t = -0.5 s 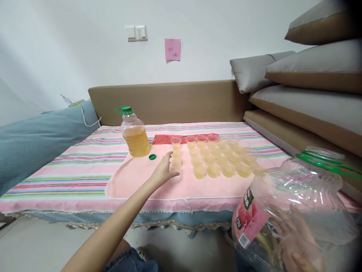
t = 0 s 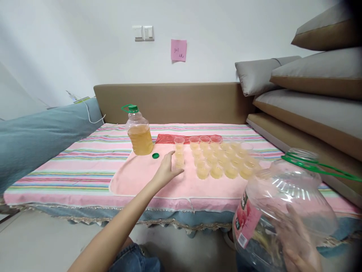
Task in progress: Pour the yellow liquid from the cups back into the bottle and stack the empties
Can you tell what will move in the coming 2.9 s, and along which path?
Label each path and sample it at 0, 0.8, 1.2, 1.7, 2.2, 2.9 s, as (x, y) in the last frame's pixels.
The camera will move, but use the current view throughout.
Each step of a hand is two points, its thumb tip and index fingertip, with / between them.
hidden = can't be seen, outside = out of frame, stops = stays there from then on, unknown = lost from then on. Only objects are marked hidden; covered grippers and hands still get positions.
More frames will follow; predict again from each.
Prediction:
large clear bottle with pink label: (283, 215) (236, 201) (227, 187) (219, 182) (217, 184) (216, 180)
small clear plastic cup: (178, 166) (174, 177) (176, 174) (175, 174) stops
left hand: (182, 169)/(177, 152) (173, 180)/(168, 171) (181, 179)/(171, 164) (180, 179)/(170, 164) (175, 183)/(171, 171) (186, 181)/(192, 182)
right hand: (285, 238)/(286, 206) (238, 209)/(240, 176) (234, 204)/(231, 170) (231, 201)/(223, 167) (229, 203)/(221, 168) (225, 198)/(214, 163)

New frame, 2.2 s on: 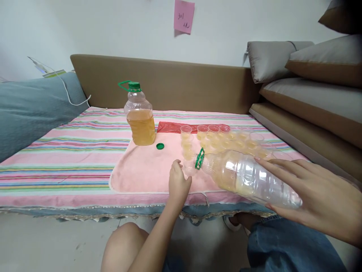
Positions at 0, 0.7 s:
left hand: (188, 177)/(182, 163) (208, 176)/(212, 176)
right hand: (267, 200)/(259, 160) (264, 195)/(253, 155)

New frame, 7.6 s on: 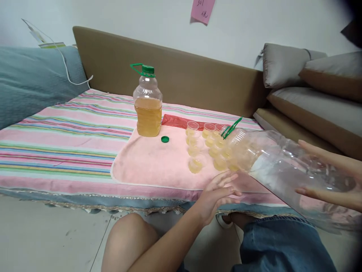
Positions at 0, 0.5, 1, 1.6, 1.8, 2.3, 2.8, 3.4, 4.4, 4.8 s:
large clear bottle with pink label: hidden (304, 163) (300, 153) (289, 147) (288, 146) (289, 143) (291, 139) (295, 134) (293, 131) (289, 139)
left hand: (237, 190)/(234, 172) (235, 185)/(234, 173) (234, 184)/(233, 172) stops

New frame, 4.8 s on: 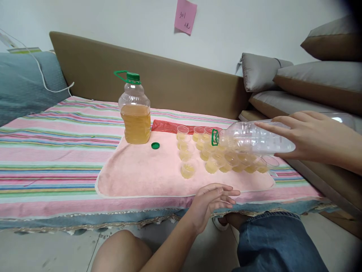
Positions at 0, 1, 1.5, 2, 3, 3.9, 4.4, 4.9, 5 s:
large clear bottle with pink label: (270, 140) (289, 143) (290, 131) (282, 121) (260, 110) (261, 109) (285, 116) (280, 140) (281, 143)
right hand: (272, 148)/(257, 124) (291, 152)/(279, 128) (286, 139)/(268, 124) (286, 126)/(258, 123) (267, 115)/(239, 122) (261, 114)/(241, 121) (289, 122)/(262, 117) (292, 147)/(275, 122) (291, 150)/(277, 123)

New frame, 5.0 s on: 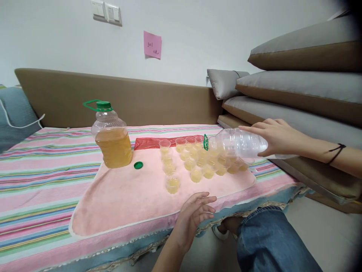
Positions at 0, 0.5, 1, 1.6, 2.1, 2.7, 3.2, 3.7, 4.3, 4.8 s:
large clear bottle with pink label: (247, 145) (257, 161) (245, 203) (128, 200) (99, 167) (100, 162) (99, 161) (103, 160) stops
green bottle cap: (138, 165) (138, 165) (138, 165) (138, 165) (138, 165) (138, 165) (133, 171) (87, 108) (80, 120) (84, 119)
left hand: (202, 199)/(209, 195) (201, 198)/(202, 225) (217, 223)/(208, 188) (131, 225)/(109, 199) (118, 176)/(70, 171) (125, 172)/(70, 178) (122, 174)/(69, 180) (123, 173)/(71, 179) stops
right hand: (256, 150)/(240, 128) (261, 164)/(252, 139) (267, 221)/(248, 178) (241, 221)/(235, 183) unknown

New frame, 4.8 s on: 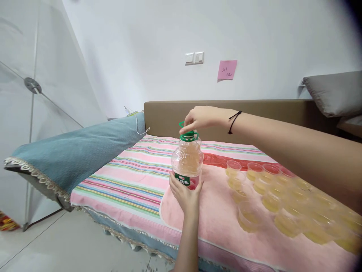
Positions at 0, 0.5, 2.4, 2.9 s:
large clear bottle with pink label: (187, 164) (186, 164) (198, 165) (198, 165)
green bottle cap: (188, 131) (188, 131) (194, 126) (194, 126)
left hand: (200, 179)/(170, 171) (199, 178)/(170, 171) (255, 260)/(246, 254) (324, 197)/(307, 210)

